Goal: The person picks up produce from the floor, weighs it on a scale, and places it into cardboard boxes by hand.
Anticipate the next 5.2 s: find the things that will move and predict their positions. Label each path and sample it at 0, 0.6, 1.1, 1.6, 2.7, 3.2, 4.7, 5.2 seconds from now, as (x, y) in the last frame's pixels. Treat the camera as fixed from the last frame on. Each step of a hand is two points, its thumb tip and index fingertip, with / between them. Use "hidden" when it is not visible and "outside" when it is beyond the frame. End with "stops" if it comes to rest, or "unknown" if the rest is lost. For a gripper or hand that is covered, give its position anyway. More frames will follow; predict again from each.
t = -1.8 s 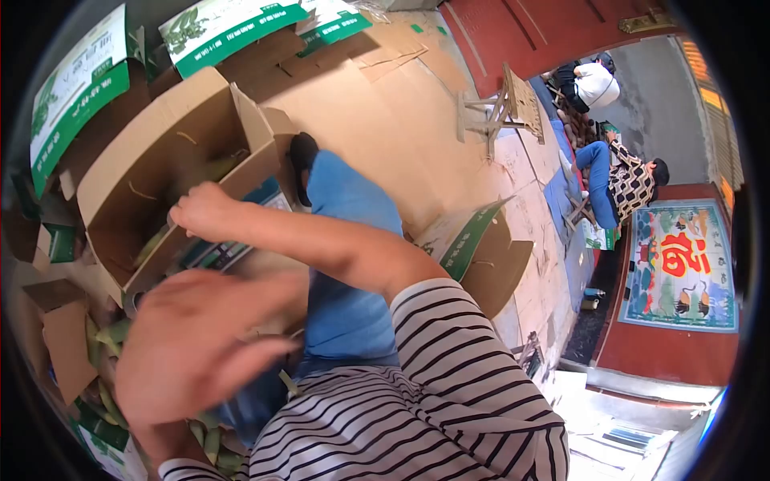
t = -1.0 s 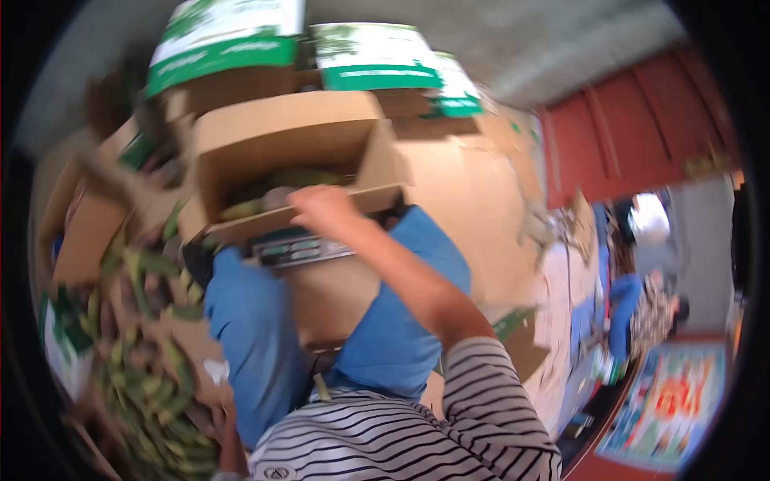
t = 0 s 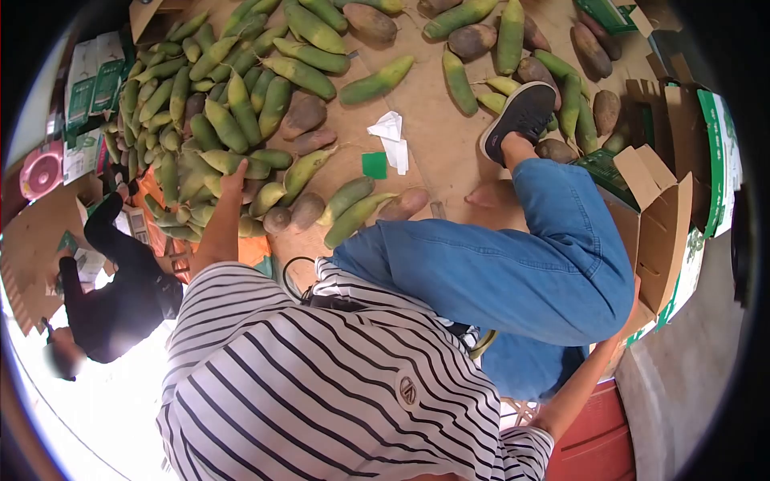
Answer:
green radish: (235, 165) (335, 135) (405, 124) stops
green radish: (225, 125) (225, 125) (244, 105) (286, 78) (643, 257) (624, 248) stops
left hand: (249, 163)/(238, 170) (344, 146)/(324, 143) (233, 107)/(240, 127) (301, 98)/(291, 92) (668, 305)/(692, 297) (361, 180)/(369, 163) (343, 142)/(348, 125) (313, 186)/(301, 167)

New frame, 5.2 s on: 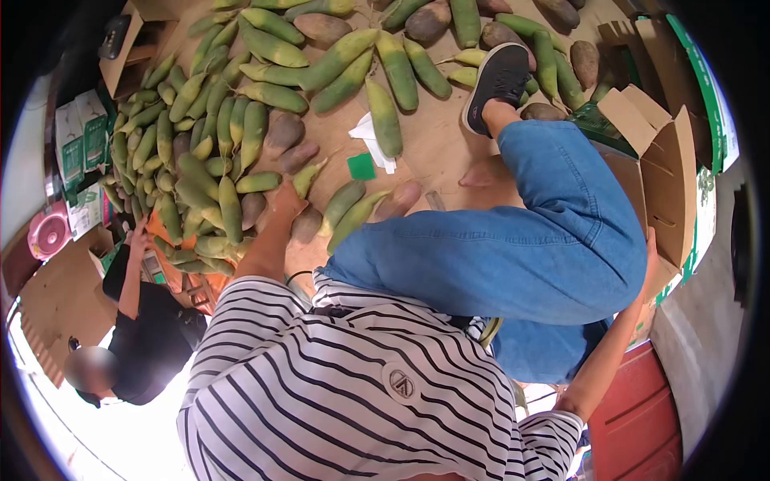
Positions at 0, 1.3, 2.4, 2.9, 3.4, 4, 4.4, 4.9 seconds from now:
long green radish: (303, 182) (371, 76) stops
purple radish: (307, 224) (314, 208) (453, 60) stops
green radish: (342, 204) (342, 204) (347, 197) (407, 104) (658, 198) (647, 192) stops
pinkish purple radish: (399, 201) (399, 201) (399, 201) hidden hidden (397, 200) (395, 193) (394, 48)
left hand: (306, 200)/(291, 183) (321, 220)/(314, 195) (348, 219)/(336, 191) (434, 120)/(426, 84) (684, 201)/(708, 184) (390, 215)/(385, 186) (398, 210)/(388, 187) (410, 64)/(383, 38)

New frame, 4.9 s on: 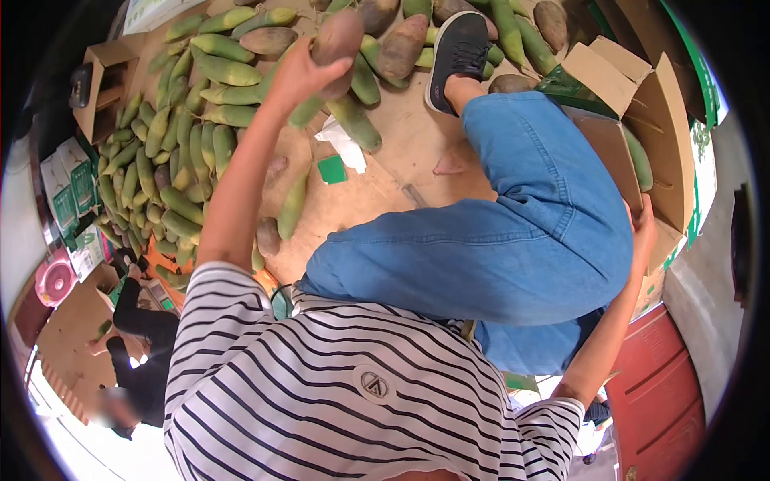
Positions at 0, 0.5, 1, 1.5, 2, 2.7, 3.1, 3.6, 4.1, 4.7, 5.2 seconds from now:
yellow-green radish: (292, 204) (294, 205) (339, 142) (654, 133) (633, 186) (633, 186) (633, 186) (633, 186) hidden hidden hidden
pinkish purple radish: (337, 48) (364, 40) stops
purple radish: (454, 160) (454, 160) (454, 160) (454, 160) (454, 160) (454, 160) (422, 135) (372, 101) (314, 68) (314, 7) (314, 7)
left hand: (346, 64)/(318, 42) (305, 199)/(291, 188) (357, 160)/(343, 133) (706, 250)/(713, 190) (619, 299)/(646, 276) (654, 248)/(671, 207) (425, 127)/(422, 125) (469, 167)/(465, 168) (320, 94)/(290, 69) (286, 194)/(275, 181) (231, 239)/(215, 248)
right hand: (623, 198)/(632, 194) (626, 197)/(635, 193) (623, 204)/(636, 204) (619, 204)/(636, 210) (618, 207)/(636, 208) (643, 240)/(651, 237) (626, 224)/(637, 222) (628, 214)/(636, 213) (628, 214)/(638, 216) (630, 217)/(634, 208) (646, 215)/(632, 213)

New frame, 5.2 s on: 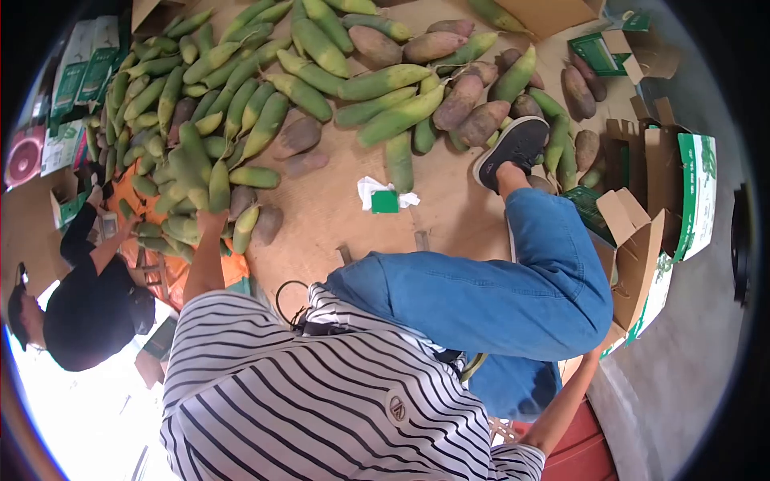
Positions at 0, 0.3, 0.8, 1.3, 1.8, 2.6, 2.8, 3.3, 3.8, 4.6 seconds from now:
green radish: (219, 188) (236, 181) (417, 98) (412, 85) stops
short green radish: (254, 177) (254, 177) (254, 177) (254, 177) (275, 170) (318, 157) (341, 131) (341, 131) (341, 131) hidden
purple radish: (242, 200) (242, 200) (242, 200) (242, 200) (242, 200) (242, 200) (242, 200) (256, 199) (351, 92) (364, 62)
small purple radish: (268, 224) (268, 224) (268, 224) (268, 224) (268, 224) (268, 224) (268, 224) (268, 224) (268, 224) (401, 148)
left hand: (228, 210)/(204, 211) (257, 192)/(236, 201) (345, 136)/(325, 123) (261, 214)/(253, 204) (312, 92)/(307, 83) (322, 158)/(312, 142) (316, 116)/(302, 103) (259, 210)/(253, 187) (344, 97)/(312, 67) (382, 165)/(367, 134)
right hand: (606, 311)/(596, 307) (604, 309)/(595, 303) (600, 314)/(595, 307) (604, 309)/(597, 300) (600, 319)/(601, 307) (540, 186)/(546, 178) (543, 188)/(547, 180) (608, 297)/(617, 289) (596, 310)/(599, 301) (590, 306)/(599, 303)

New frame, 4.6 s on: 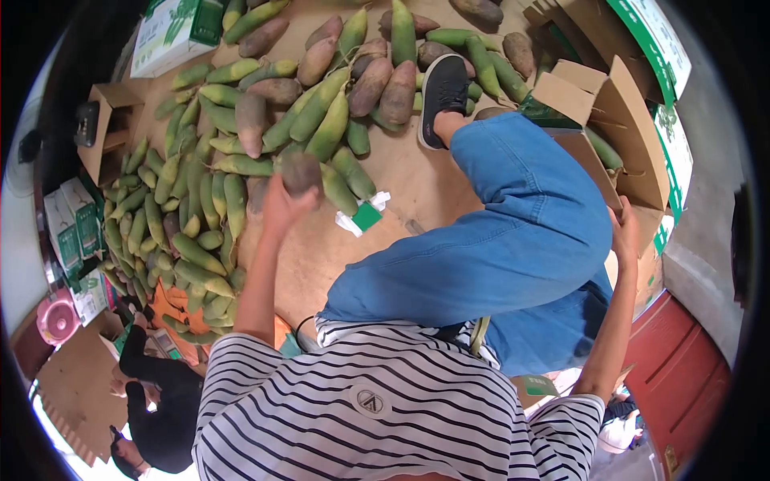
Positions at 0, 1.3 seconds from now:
left hand: (314, 191)/(292, 173) (629, 219)/(645, 202)
right hand: (604, 206)/(613, 197) (638, 235)/(642, 235)

